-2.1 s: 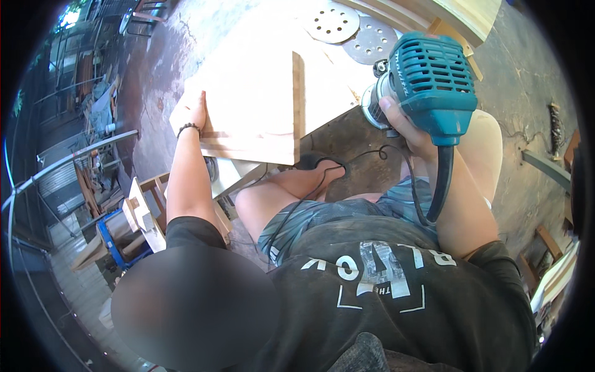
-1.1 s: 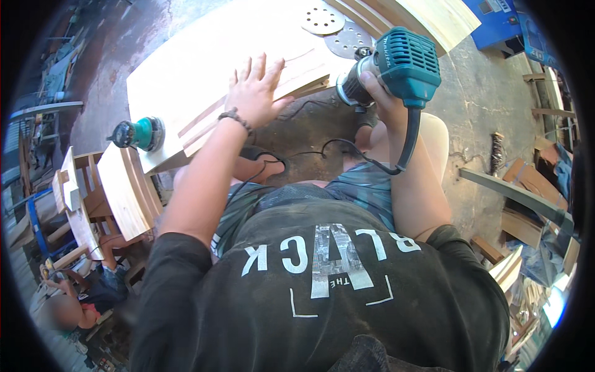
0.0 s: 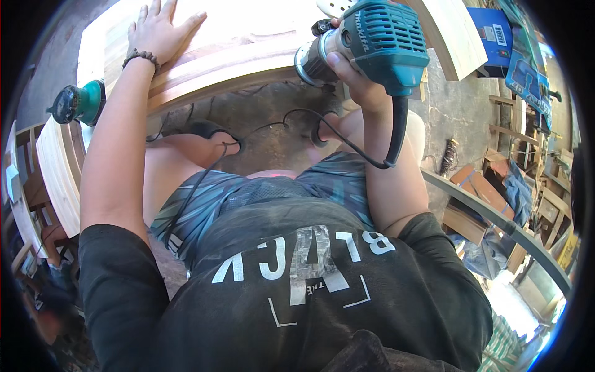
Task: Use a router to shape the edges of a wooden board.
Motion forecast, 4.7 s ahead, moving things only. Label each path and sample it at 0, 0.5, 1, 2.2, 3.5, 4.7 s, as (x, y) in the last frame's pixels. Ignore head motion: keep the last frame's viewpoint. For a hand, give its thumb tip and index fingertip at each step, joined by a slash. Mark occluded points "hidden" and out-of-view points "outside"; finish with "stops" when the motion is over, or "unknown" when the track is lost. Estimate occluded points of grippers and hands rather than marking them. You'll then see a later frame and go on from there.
teal trim router: (368, 46) (361, 43) (358, 33) outside outside outside
right hand: (328, 55)/(342, 21) (307, 56)/(314, 29) (299, 52)/(306, 31) (292, 10)/outside outside outside

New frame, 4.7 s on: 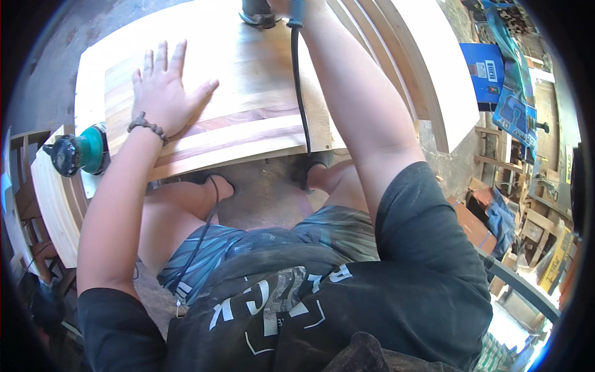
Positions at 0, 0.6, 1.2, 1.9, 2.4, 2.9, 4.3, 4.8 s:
teal trim router: (265, 6) (324, 27) (349, 88) (358, 136) (412, 187) (407, 172) (415, 175) (418, 173)
striped laminated wooden board: (206, 93) (208, 90) (214, 86) (215, 92) (218, 96) (244, 106) (178, 93) (197, 92)
left hand: (207, 82)/(180, 41) (206, 77)/(179, 40) (204, 68)/(182, 30) (205, 73)/(172, 38) (193, 62)/(170, 33) (279, 162)/(289, 131) (154, 72)/(128, 59) (154, 179)/(140, 184)
right hand: outside (320, 3)/outside (305, 83)/(309, 73) (305, 141)/(311, 112) (381, 184)/(413, 149) (379, 170)/(397, 149) (393, 167)/(413, 151) (394, 166)/(411, 148)

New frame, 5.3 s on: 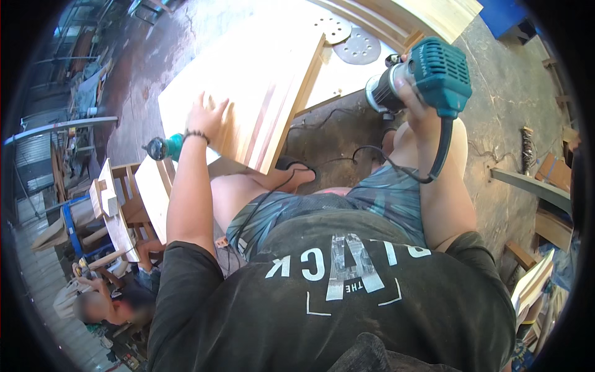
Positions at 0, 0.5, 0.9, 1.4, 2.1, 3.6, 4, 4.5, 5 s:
teal trim router: (423, 78) (425, 78) (418, 82) (397, 85) (372, 98) (326, 105) (331, 94) (314, 89) (307, 82)
striped laminated wooden board: (251, 93) (257, 115) (256, 112) (260, 113) (256, 110) (256, 114) (260, 113) stops
left hand: (230, 102)/(207, 95) (244, 151)/(215, 146) (314, 163)/(305, 123) (259, 109)/(228, 89) (291, 151)/(280, 116) (258, 115)/(230, 92) stops
right hand: (398, 83)/(402, 60) (396, 82)/(402, 58) (388, 88)/(394, 61) (368, 102)/(368, 68) (346, 115)/(337, 83) (299, 130)/(301, 118) (310, 118)/(292, 97) (289, 111)/(286, 97) (281, 95)/(277, 85)

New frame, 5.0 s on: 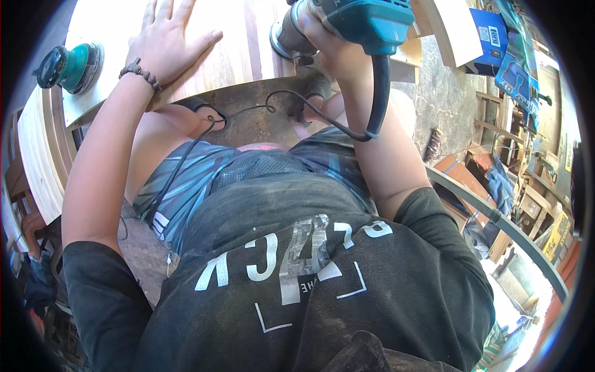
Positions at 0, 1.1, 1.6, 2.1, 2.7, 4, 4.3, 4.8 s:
teal trim router: (342, 19) outside outside outside outside outside outside outside
striped laminated wooden board: (219, 30) (218, 23) (217, 8) (217, 9) (214, 11) hidden hidden hidden
left hand: (211, 35)/outside (205, 10)/outside (208, 12)/outside (212, 13)/outside (212, 16)/outside unknown
right hand: (292, 15)/(297, 0) outside outside outside outside unknown

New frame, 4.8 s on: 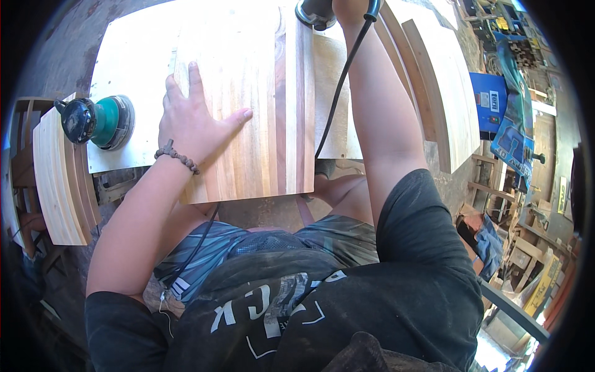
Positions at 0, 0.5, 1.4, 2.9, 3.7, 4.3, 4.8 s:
teal trim router: (318, 7) (299, 1) (370, 123) (361, 225) (411, 193) (417, 187) (411, 180)
striped laminated wooden board: hidden (242, 102) (241, 104) (241, 106) (266, 119) (222, 59) (209, 57)
right hand: outside outside (328, 122)/(336, 117) (324, 221)/(338, 201) (393, 180)/(396, 171) (395, 183)/(406, 169) (391, 175)/(406, 160)

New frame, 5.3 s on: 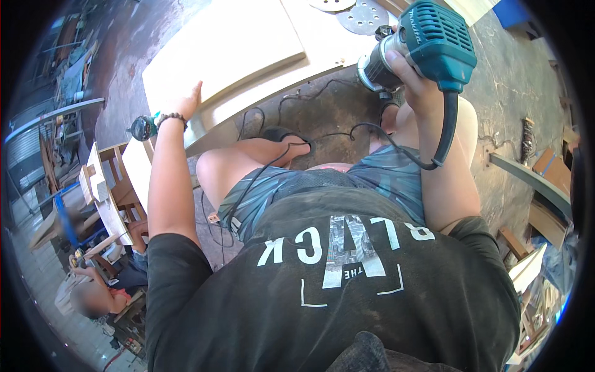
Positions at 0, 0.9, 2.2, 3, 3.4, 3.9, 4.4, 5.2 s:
teal trim router: (421, 48) (427, 52) (349, 12) (328, 6) outside outside outside outside
striped laminated wooden board: (232, 54) (232, 62) (257, 47) (249, 50) stops
left hand: (196, 88)/(185, 82) (218, 102)/(192, 102) (230, 23)/(201, 18) (231, 22)/(202, 17) (231, 21)/(202, 17) (232, 23)/(203, 17) (230, 20)/(199, 16) (236, 25)/(209, 15)
right hand: (389, 55)/(397, 28) (400, 52)/(411, 23) (321, 41)/(312, 11) (296, 36)/(295, 12) (293, 28)/(297, 5) (290, 9)/(284, 1) outside outside

